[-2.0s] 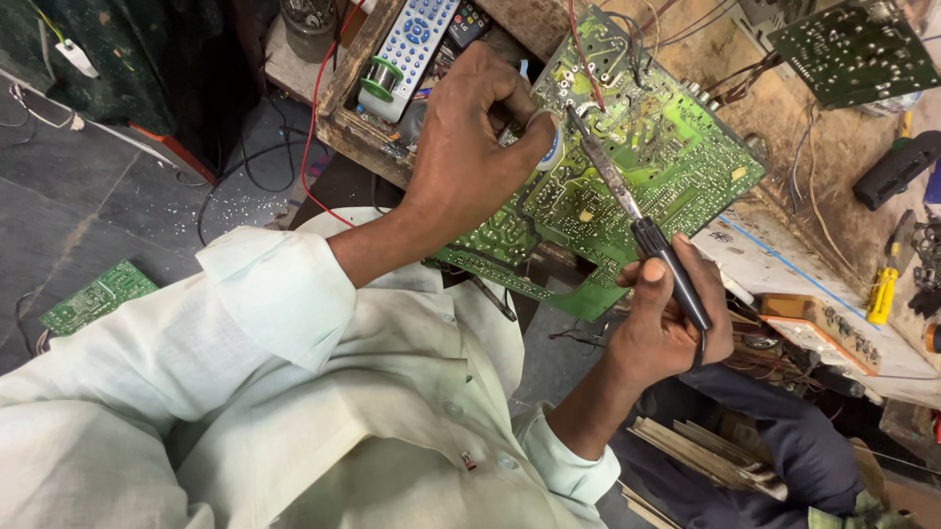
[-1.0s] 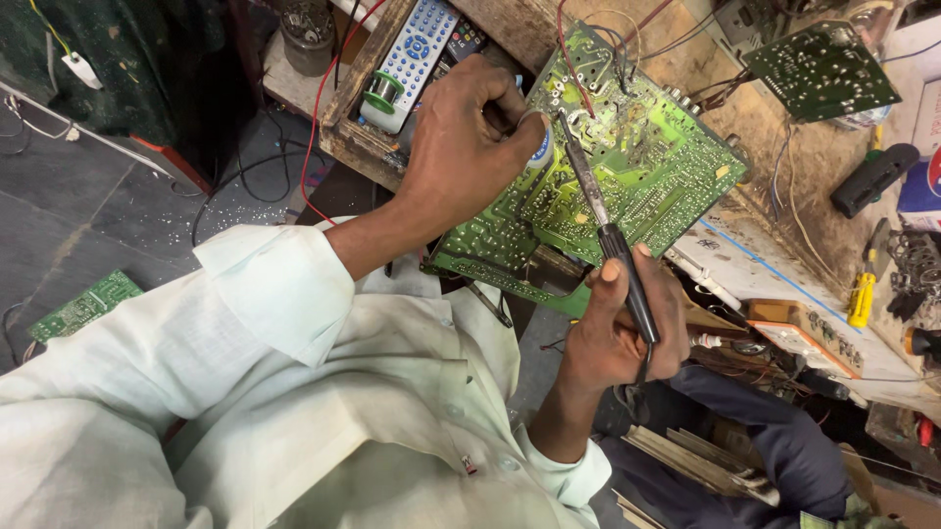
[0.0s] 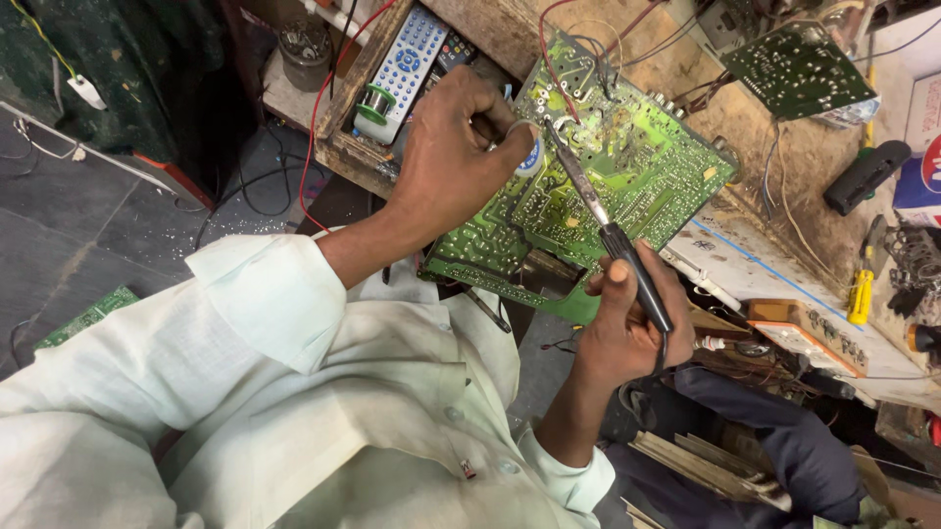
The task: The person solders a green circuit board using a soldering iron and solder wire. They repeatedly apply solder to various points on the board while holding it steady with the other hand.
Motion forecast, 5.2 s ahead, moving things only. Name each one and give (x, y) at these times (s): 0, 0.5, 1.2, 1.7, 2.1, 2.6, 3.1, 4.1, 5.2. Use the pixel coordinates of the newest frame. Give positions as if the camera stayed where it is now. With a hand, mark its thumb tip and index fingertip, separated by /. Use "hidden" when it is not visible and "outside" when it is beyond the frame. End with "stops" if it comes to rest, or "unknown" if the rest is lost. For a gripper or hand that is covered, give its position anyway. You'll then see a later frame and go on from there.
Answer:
black-handled soldering iron: (607, 225) (608, 227) (620, 226) (618, 225) (616, 222) (599, 233) (509, 246) (644, 252) (634, 236)
small white spool with blue label: (525, 151) (525, 154) (527, 154) (527, 150) (524, 148) (499, 161) (518, 158) (553, 153) (538, 142)
left hand: (523, 131)/(499, 134) (526, 135)/(503, 141) (530, 138)/(506, 143) (529, 131)/(506, 140) (524, 127)/(501, 136) (504, 133)/(470, 132) (220, 238)/(214, 239) (560, 141)/(531, 138) (547, 127)/(527, 135)
right hand: (622, 265)/(646, 245) (628, 271)/(652, 245) (652, 269)/(663, 245) (647, 272)/(666, 245) (640, 267)/(662, 244) (657, 269)/(683, 226) (552, 291)/(571, 249) (674, 309)/(685, 276) (658, 284)/(672, 253)

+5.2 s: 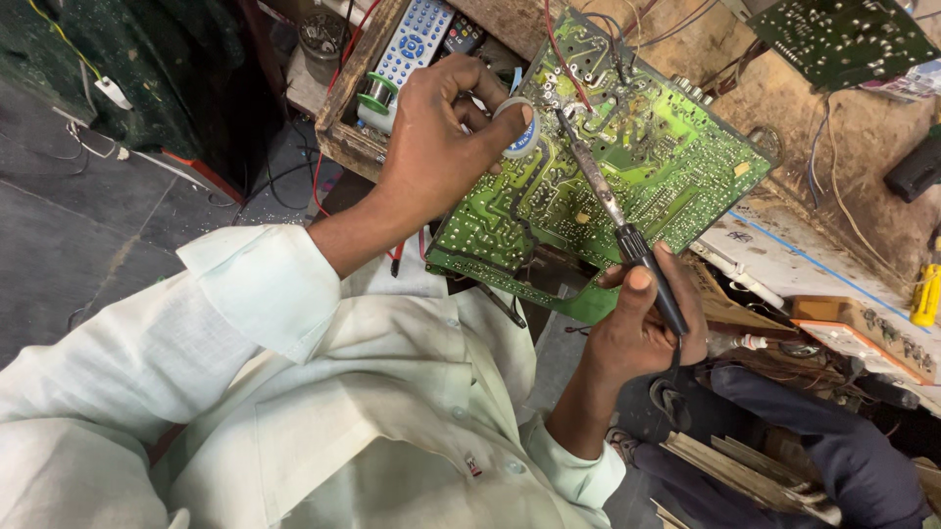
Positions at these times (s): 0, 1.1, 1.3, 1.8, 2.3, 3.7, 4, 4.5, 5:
black-handled soldering iron: (622, 225) (636, 211) (644, 208) (637, 204) (630, 206) (620, 221) (627, 225) (613, 215) (614, 215)
left hand: (525, 112)/(504, 121) (517, 116)/(519, 89) (520, 118)/(514, 93) (521, 118)/(507, 95) (521, 116)/(510, 96) (513, 130)/(501, 118) (509, 132)/(495, 114) (501, 116)/(485, 111) (500, 117)/(483, 114)
right hand: (645, 276)/(666, 243) (654, 251)/(680, 223) (665, 246)/(692, 217) (659, 240)/(687, 215) (650, 240)/(683, 217) (639, 263)/(667, 236) (644, 269)/(672, 241) (634, 265)/(661, 235) (632, 264)/(663, 233)

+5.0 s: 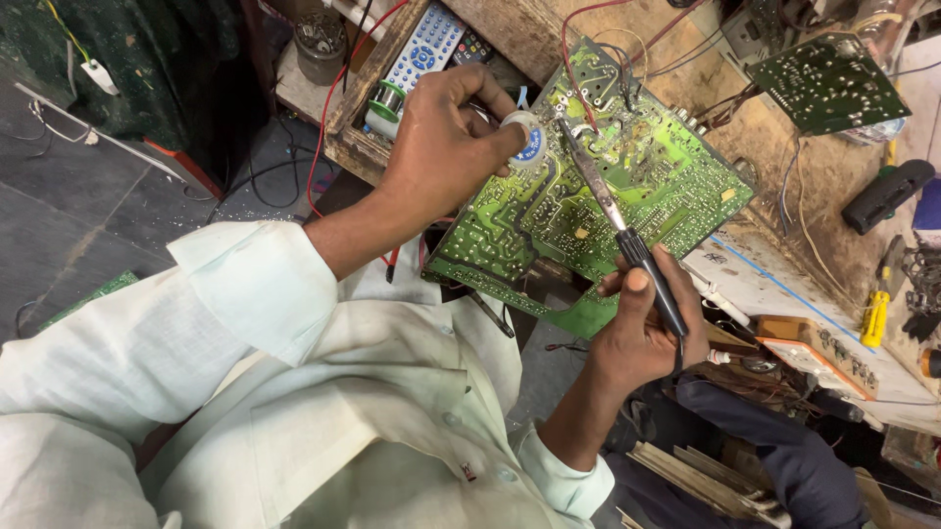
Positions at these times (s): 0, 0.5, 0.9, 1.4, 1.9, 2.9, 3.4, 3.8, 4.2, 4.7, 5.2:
black-handled soldering iron: (622, 229) (624, 229) (623, 229) (610, 236) (609, 232) (609, 226) (618, 230) (619, 231) (623, 233) (538, 238) (580, 271)
small white spool with blue label: (522, 138) (520, 135) (519, 134) (524, 141) (525, 144) (526, 146) (523, 141) (525, 145) (525, 147) (324, 197) (265, 198)
left hand: (523, 129)/(506, 125) (518, 130)/(517, 110) (519, 130)/(532, 99) (518, 134)/(530, 102) (517, 137)/(524, 105) (520, 137)/(520, 104) (521, 138)/(518, 104) (524, 140)/(519, 119) (523, 141)/(519, 119) (304, 203)/(317, 182) (251, 198)/(269, 173)
right hand: (640, 276)/(666, 249) (643, 274)/(664, 248) (650, 271)/(661, 249) (628, 276)/(648, 259) (624, 270)/(649, 252) (621, 265)/(650, 247) (636, 270)/(658, 251) (638, 273)/(660, 251) (640, 280)/(664, 255) (574, 288)/(590, 248) (634, 292)/(595, 255)

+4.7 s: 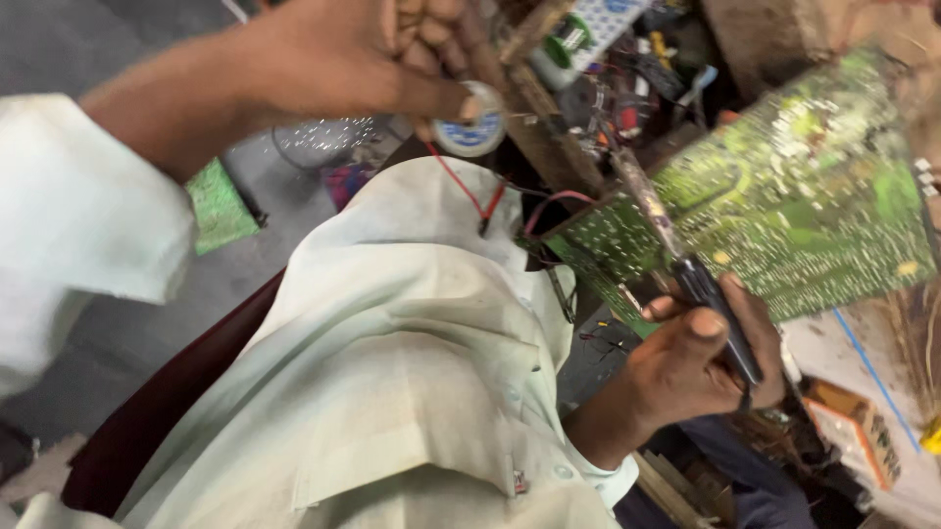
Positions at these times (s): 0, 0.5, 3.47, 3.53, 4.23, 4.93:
black-handled soldering iron: (684, 259) (711, 309) outside outside (811, 331) (794, 314)
small white spool with blue label: (468, 121) (369, 86) hidden hidden (800, 183) (796, 181)
left hand: (446, 119)/(465, 99) (356, 81)/(383, 60) unknown
right hand: (716, 331)/(735, 291) (774, 358)/(734, 299) outside outside (814, 404)/(842, 373) (800, 377)/(829, 347)

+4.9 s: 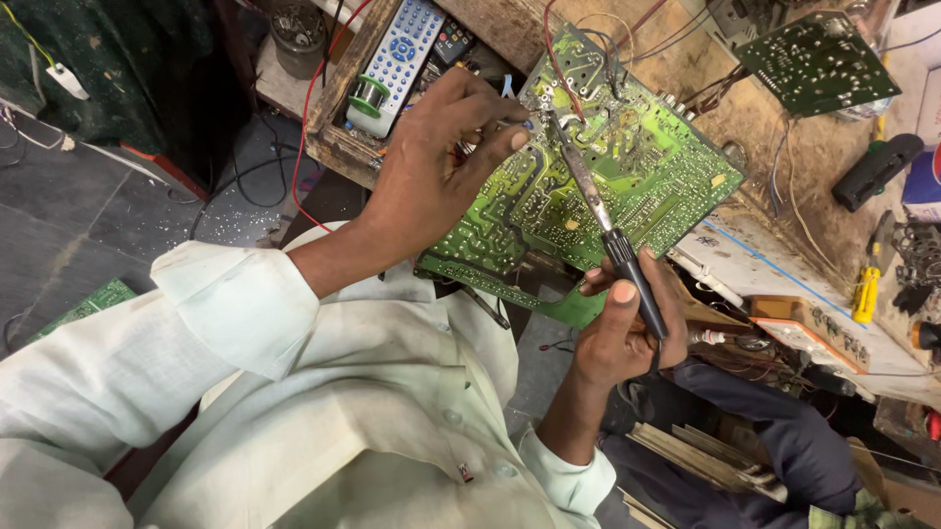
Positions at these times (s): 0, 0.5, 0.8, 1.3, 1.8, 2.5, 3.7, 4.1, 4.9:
black-handled soldering iron: (609, 231) (603, 232) (603, 229) (607, 219) (612, 218) (611, 221) (613, 224) (615, 227) (639, 212)
small white spool with blue label: (516, 126) (518, 128) (516, 125) (506, 118) (502, 128) (509, 132) (510, 134) (517, 140) (523, 144)
left hand: (521, 136)/(522, 116) (522, 138)/(520, 116) (519, 137)/(519, 115) (512, 132)/(515, 106) (512, 143)/(512, 111) (514, 151)/(503, 127) (514, 152)/(503, 129) (517, 163)/(507, 137) (518, 167)/(513, 143)
right hand: (632, 283)/(654, 246) (625, 285)/(646, 249) (624, 277)/(644, 241) (626, 268)/(646, 236) (635, 263)/(658, 237) (632, 265)/(656, 237) (631, 262)/(657, 231) (639, 264)/(661, 236) (663, 254)/(680, 226)

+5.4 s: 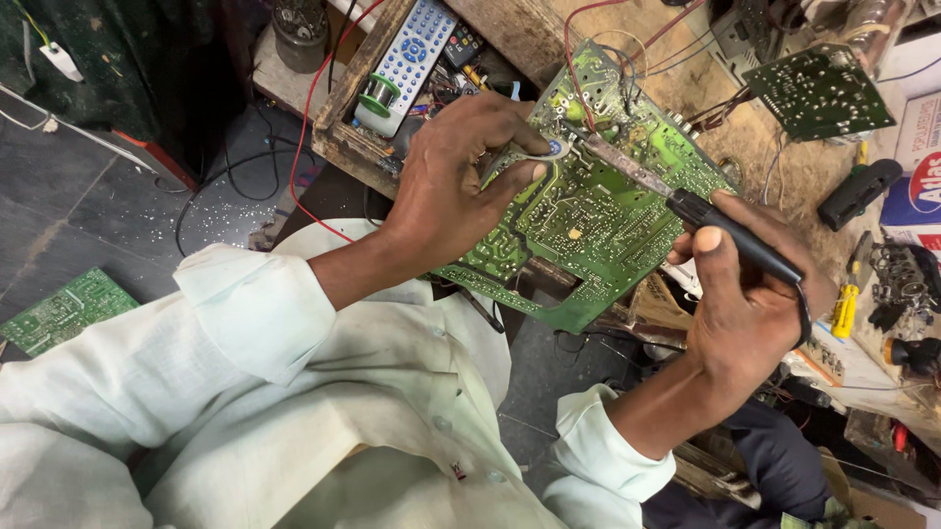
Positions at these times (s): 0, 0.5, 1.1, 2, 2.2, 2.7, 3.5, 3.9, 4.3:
black-handled soldering iron: (673, 197) (650, 214) (642, 224) (642, 221) (641, 223) (602, 229) (710, 276) (738, 309) (720, 314)
small white spool with blue label: (543, 148) (537, 147) (538, 147) (536, 143) (536, 144) (457, 140) (403, 76) (436, 172) (575, 164)
left hand: (539, 171)/(533, 146) (535, 168)/(528, 145) (533, 171)/(526, 148) (533, 168)/(527, 143) (533, 167)/(524, 142) (428, 165)/(433, 140) (396, 101)/(388, 84) (437, 231)/(463, 190) (566, 428)/(608, 360)
right hand: (712, 224)/(727, 209) (688, 250)/(701, 230) (668, 264)/(686, 241) (671, 259)/(692, 227) (668, 265)/(689, 234) (638, 281)/(651, 241) (736, 355)/(754, 316) (754, 392)/(781, 362) (717, 404)/(753, 388)

